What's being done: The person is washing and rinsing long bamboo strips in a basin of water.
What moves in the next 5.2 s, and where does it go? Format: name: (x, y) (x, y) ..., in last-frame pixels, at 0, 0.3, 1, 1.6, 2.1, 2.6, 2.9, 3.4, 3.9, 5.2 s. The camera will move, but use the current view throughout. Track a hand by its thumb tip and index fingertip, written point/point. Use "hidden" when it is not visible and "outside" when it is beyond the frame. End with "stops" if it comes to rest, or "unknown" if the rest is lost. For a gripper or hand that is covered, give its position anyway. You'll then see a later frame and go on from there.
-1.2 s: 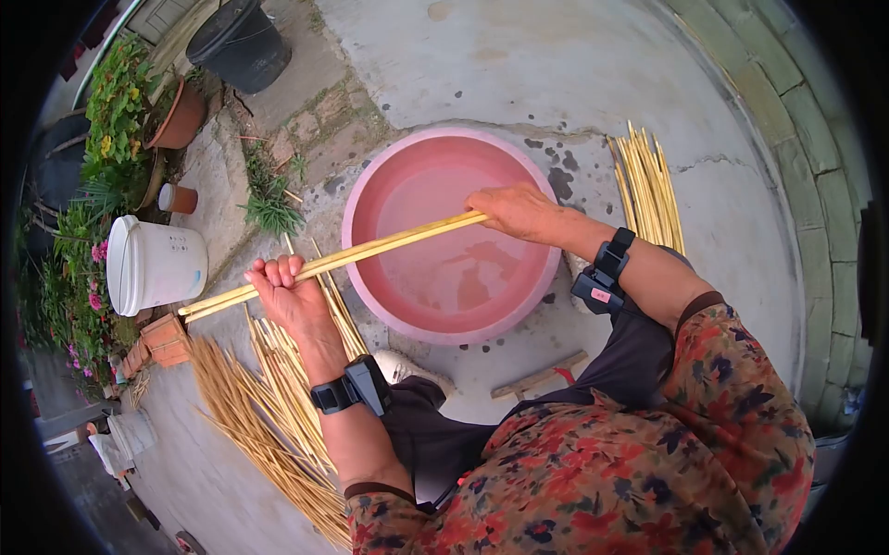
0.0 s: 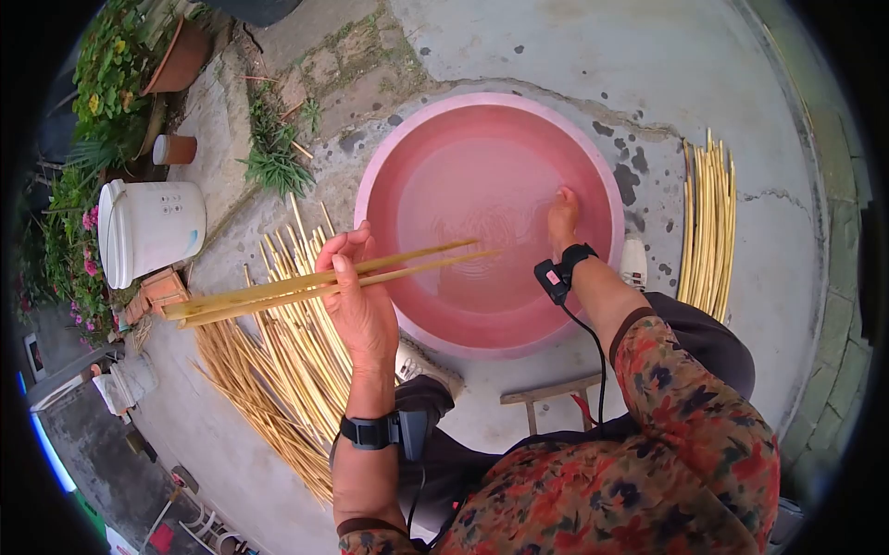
pair of long yellow bamboo strips: (333, 282) (325, 270) (348, 253) (306, 296) (315, 287) (354, 260) (380, 256) (378, 281) (375, 301) (543, 220)
left hand: (334, 258)/(342, 238) (364, 242)/(373, 223) (376, 229)/(399, 207) (338, 269)/(369, 277) (353, 259)/(366, 242) (380, 236)/(403, 226) (367, 240)/(388, 233) (292, 266)/(315, 260) (192, 335)/(207, 311) (509, 307)/(513, 300)
right hand: (553, 188)/(553, 185) (462, 203)/(449, 221) (425, 253)/(410, 233) (509, 247)/(504, 241) (551, 204)/(553, 200) (416, 293)/(400, 284) (463, 273)/(446, 251) (440, 282)/(432, 262) (477, 276)/(474, 263) (509, 283)/(501, 258)

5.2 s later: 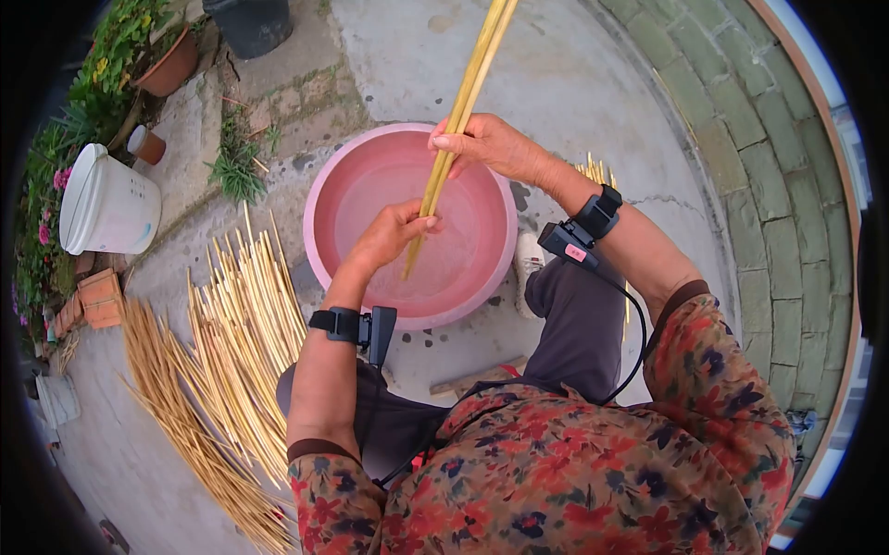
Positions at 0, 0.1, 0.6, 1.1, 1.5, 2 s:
pair of long yellow bamboo strips: (451, 139) (450, 145) (444, 160) (446, 155) (458, 138) (629, 167)
left hand: (433, 221)/(435, 223) (434, 222)/(439, 222) (442, 230)/(446, 230) (444, 228)/(444, 231) (443, 216)/(441, 217) (403, 227)/(401, 214)
right hand: (437, 141)/(431, 149) (437, 136)/(432, 146) (437, 136)/(432, 151) (437, 140)/(434, 145) (444, 138)/(448, 141) (620, 171)/(628, 170)

